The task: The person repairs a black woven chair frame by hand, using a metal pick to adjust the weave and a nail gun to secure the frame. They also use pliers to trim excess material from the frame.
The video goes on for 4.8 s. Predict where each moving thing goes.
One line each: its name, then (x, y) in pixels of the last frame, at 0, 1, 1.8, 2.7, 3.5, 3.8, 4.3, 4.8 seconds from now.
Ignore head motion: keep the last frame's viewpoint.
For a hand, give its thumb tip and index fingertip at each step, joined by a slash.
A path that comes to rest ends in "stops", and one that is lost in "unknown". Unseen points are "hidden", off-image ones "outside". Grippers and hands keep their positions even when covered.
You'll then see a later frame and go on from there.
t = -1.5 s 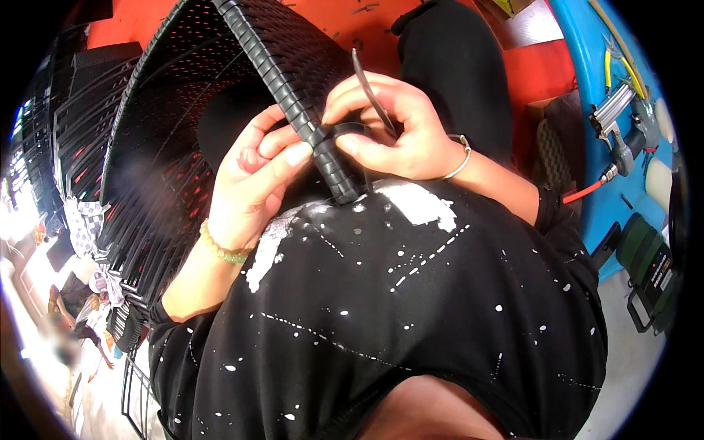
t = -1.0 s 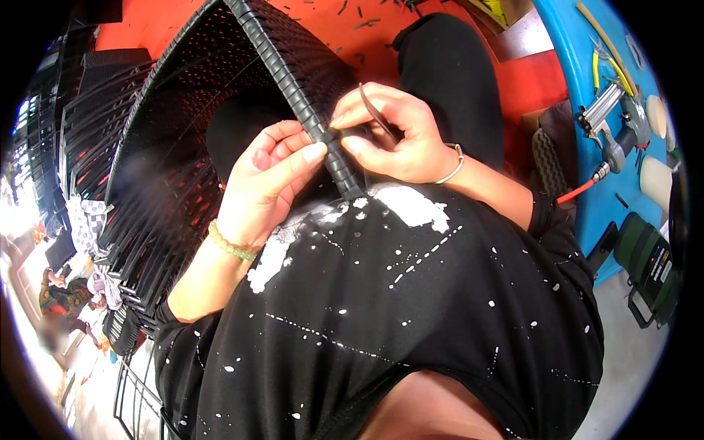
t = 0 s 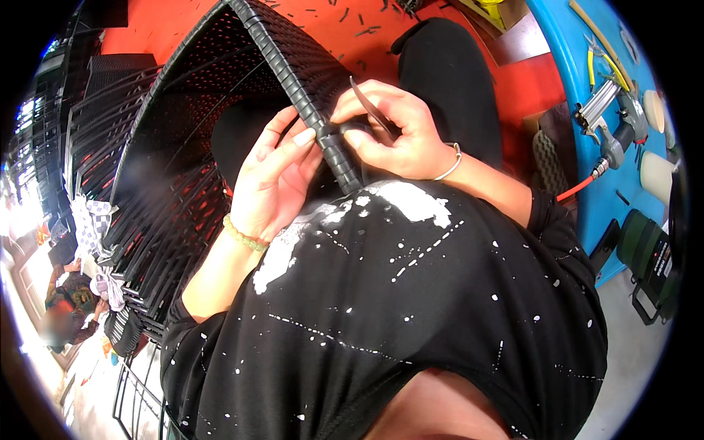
black woven chair frame: (251, 66) (247, 68) (245, 63) (250, 65) (254, 59) (255, 61) (258, 66) (260, 54)
metal pick: (375, 112) (379, 106) (349, 77) (337, 67) (353, 63) (334, 72) (322, 81) (349, 69)
left hand: (304, 135)/(305, 108) (313, 130)/(334, 129) (320, 123)/(350, 117) (325, 124)/(347, 121) (339, 144)/(337, 131) (339, 144)/(331, 147) (341, 146)/(336, 145) (325, 138)/(322, 133)
right hand: (353, 135)/(341, 121) (354, 126)/(344, 115) (330, 107)/(357, 118) (343, 98)/(353, 110) (333, 99)/(337, 112) (325, 104)/(329, 120) (319, 113)/(330, 132) (320, 99)/(336, 122)

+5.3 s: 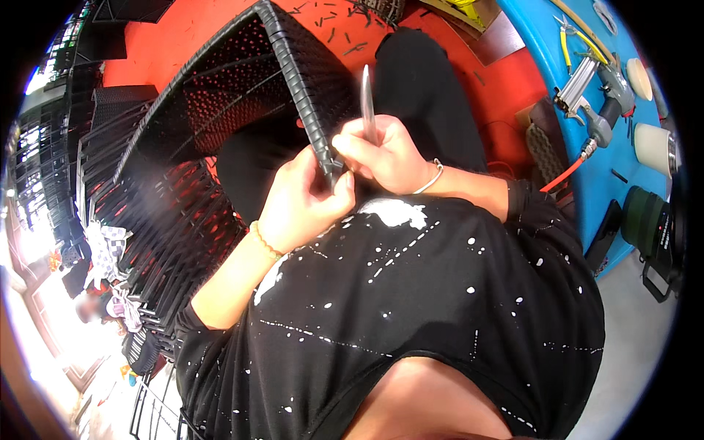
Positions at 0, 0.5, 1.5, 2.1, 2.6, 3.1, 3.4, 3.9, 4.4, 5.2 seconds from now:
black woven chair frame: (269, 77) (309, 64) (305, 57) (287, 80) (282, 86) (277, 82) (284, 85) (282, 86) (286, 87) (277, 73)
metal pick: (368, 112) (366, 110) (289, 106) (274, 116) (331, 96) (328, 107) (331, 114) (342, 121) (341, 124) (294, 113)
left hand: (350, 181)/(338, 163) (338, 178)/(329, 160) (343, 145)/(323, 131) (318, 150)/(297, 160) (308, 154)/(300, 156) (309, 160)/(308, 158) (318, 162)/(318, 155) (314, 165)/(316, 163) (303, 165)/(291, 156) (291, 162)/(287, 163)
right hand: (336, 142)/(352, 166) (337, 136)/(355, 163) (320, 133)/(342, 139) (297, 142)/(314, 148) (314, 142)/(309, 134) (317, 151)/(310, 144) (322, 151)/(318, 145) (322, 156)/(317, 154) (320, 158)/(316, 154) (310, 150)/(285, 119)

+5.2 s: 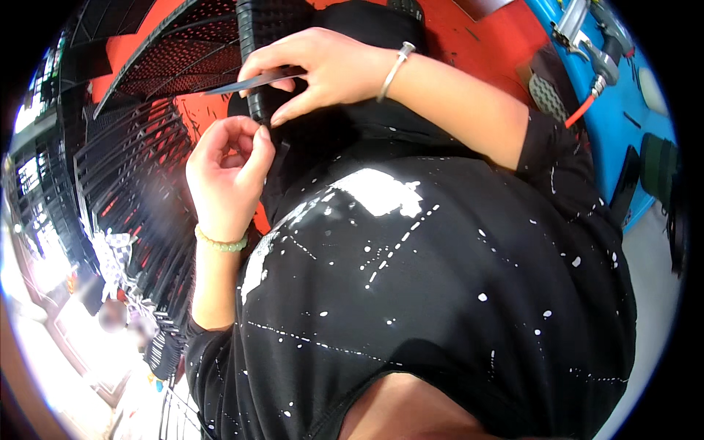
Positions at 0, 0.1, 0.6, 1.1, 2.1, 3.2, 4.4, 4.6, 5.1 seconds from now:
black woven chair frame: (233, 44) (234, 40) (222, 36) (220, 37) (219, 38) (237, 34) (223, 85) (220, 77) (224, 63)
metal pick: (259, 80) (250, 81) (225, 92) (224, 90) (230, 83) hidden hidden hidden hidden
gray pneumatic nail gun: (596, 35) (596, 35) (596, 35) (596, 35) (596, 35) (596, 35) (561, 27) (560, 30) (423, 135)
left hand: (263, 134)/(258, 135) (264, 134)/(257, 136) (261, 120)/(257, 142) (255, 134)/(244, 136) (267, 134)/(259, 134) (257, 114)/(251, 116) (243, 145)/(236, 146) (242, 141)/(234, 142) (257, 141)/(249, 144)
right hand: (282, 117)/(250, 89) (278, 122)/(252, 92) (274, 119)/(255, 85) (277, 121)/(254, 89) (269, 112)/(236, 69) (607, 49)/(622, 53) (592, 19)/(576, 10) (606, 20)/(583, 2) (460, 107)/(416, 76)

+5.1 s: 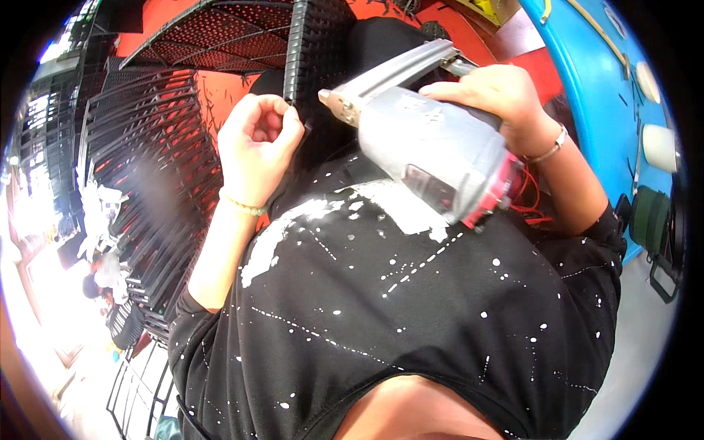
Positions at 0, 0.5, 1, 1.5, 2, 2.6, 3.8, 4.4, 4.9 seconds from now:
black woven chair frame: (288, 44) (299, 45) (288, 31) (296, 28) (290, 37) (285, 37) hidden hidden (294, 26)
gray pneumatic nail gun: (429, 132) (404, 119) (405, 114) (409, 115) (411, 123) (405, 137) (398, 146) (401, 135) (401, 136)
left hand: (294, 114)/(287, 114) (299, 106)/(293, 103) (291, 104)/(286, 100) (295, 104)/(290, 100) (292, 114)/(283, 109) (286, 121)/(278, 115) unknown
right hand: (461, 124)/(433, 92) (443, 83)/(413, 69) (447, 66)/(411, 52) (450, 56)/(413, 49) (442, 53)/(411, 51) (434, 49)/(411, 50) (444, 49)/(419, 46) (436, 46)/(416, 43) (434, 43)/(418, 42)

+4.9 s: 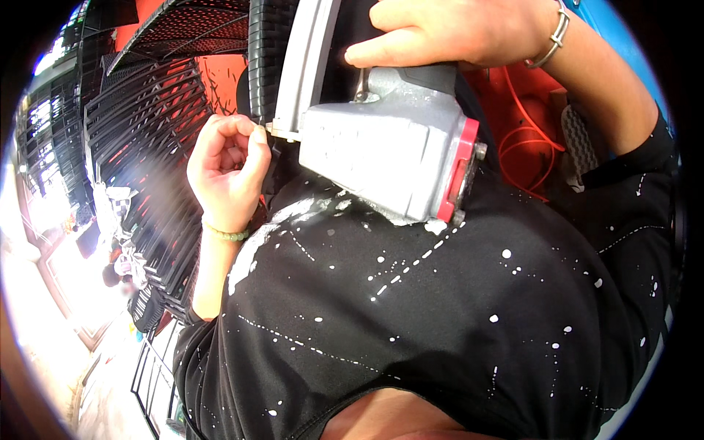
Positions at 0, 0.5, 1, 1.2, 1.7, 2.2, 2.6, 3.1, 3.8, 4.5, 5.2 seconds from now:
black woven chair frame: (251, 38) (244, 44) (252, 37) (253, 35) (242, 40) (258, 47) (266, 39) (264, 23) (277, 13) (269, 18) (272, 19)
gray pneumatic nail gun: (381, 136) (378, 146) (383, 142) (383, 139) (376, 146) (466, 56) (625, 57) (615, 77) (630, 63) hidden hidden
left hand: (259, 133)/(253, 130) (256, 140)/(246, 138) (259, 136)/(254, 132) (261, 133)/(252, 131) (253, 140)/(245, 138) (235, 126)/(231, 100) (270, 116)/(281, 99) (260, 120)/(271, 99) (264, 111)/(278, 94) (257, 118)/(275, 97) (262, 124)/(269, 102)
right hand: (399, 45)/(375, 48) (396, 52)/(372, 56) (400, 48)/(378, 52) (400, 43)/(379, 47) (400, 54)/(370, 56) (503, 24)/outside (612, 60)/(612, 52) (639, 92)/(626, 82) unknown

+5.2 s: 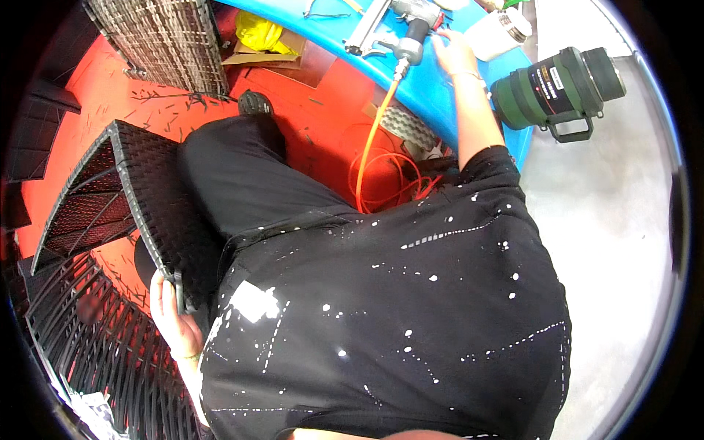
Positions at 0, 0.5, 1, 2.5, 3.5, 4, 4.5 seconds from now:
black woven chair frame: (132, 200) (143, 204) (142, 220) (148, 238) (128, 196) (125, 204) (144, 219)
yellow-handled pliers: (328, 5) (328, 5) (328, 5) (328, 5) (328, 5) outside outside
left hand: (164, 285)/(161, 267) (175, 275)/(170, 257) (189, 274)/(174, 255) (211, 313)/(180, 283) (182, 288)/(164, 261) (189, 290)/(180, 269) (183, 278)/(169, 258)
right hand: (432, 37)/(438, 31) (469, 70)/(477, 73) unknown

